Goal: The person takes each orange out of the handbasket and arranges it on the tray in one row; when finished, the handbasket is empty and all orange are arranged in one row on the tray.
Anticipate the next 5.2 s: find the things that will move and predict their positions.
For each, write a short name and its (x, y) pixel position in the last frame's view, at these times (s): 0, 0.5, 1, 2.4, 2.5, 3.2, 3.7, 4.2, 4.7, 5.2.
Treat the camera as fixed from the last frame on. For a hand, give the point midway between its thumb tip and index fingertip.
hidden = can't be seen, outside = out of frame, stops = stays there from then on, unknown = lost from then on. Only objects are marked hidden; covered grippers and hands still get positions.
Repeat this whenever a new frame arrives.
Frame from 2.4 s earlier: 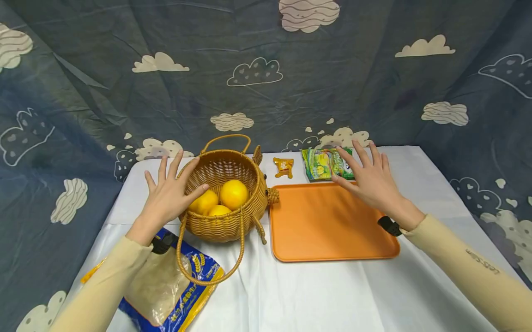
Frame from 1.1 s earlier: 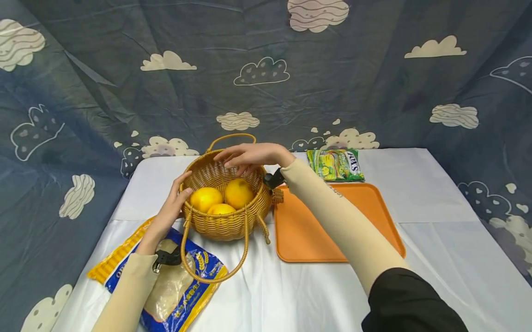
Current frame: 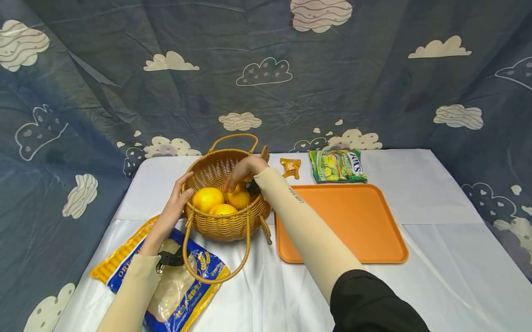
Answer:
orange: (239, 196) (234, 187) (233, 169) (303, 213) (303, 213) (300, 209) stops
right hand: (235, 191) (231, 182) (235, 160) (307, 204) (307, 204) (305, 186) (266, 165) (226, 167) (217, 182) (214, 193)

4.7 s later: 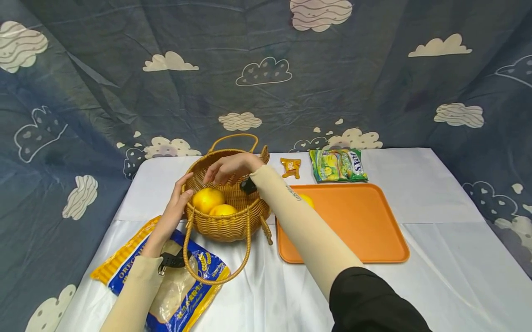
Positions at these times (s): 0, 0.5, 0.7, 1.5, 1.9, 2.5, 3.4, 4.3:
orange: (208, 200) (208, 200) (208, 201) (210, 196) (211, 195) (215, 194) (247, 161) (324, 175)
right hand: (217, 182) (214, 193) (215, 192) (215, 190) (213, 190) (215, 188) (253, 148) (331, 168)

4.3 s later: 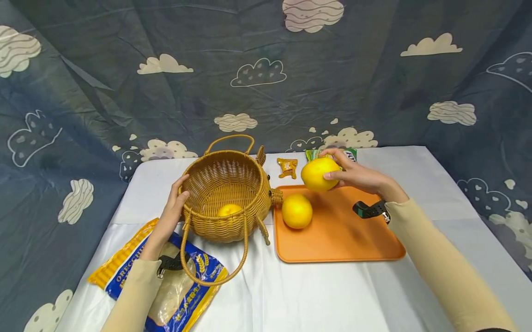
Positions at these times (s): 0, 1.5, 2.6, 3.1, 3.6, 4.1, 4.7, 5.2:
orange: (320, 174) (328, 209) stops
right hand: (327, 167) (329, 199) (330, 200) (329, 201) (329, 203) (330, 201) (309, 172) (240, 169)

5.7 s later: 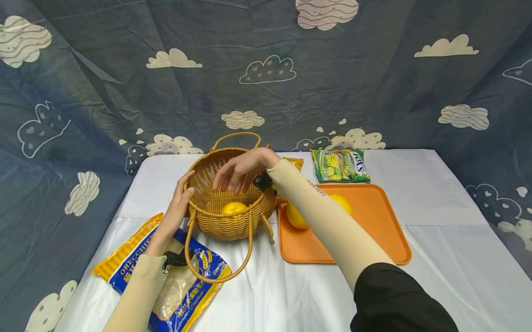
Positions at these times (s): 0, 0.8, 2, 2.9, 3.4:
orange: (234, 209) (232, 208) (249, 166) (360, 188) (368, 210)
right hand: (231, 188) (231, 202) (250, 156) (364, 180) (371, 200)

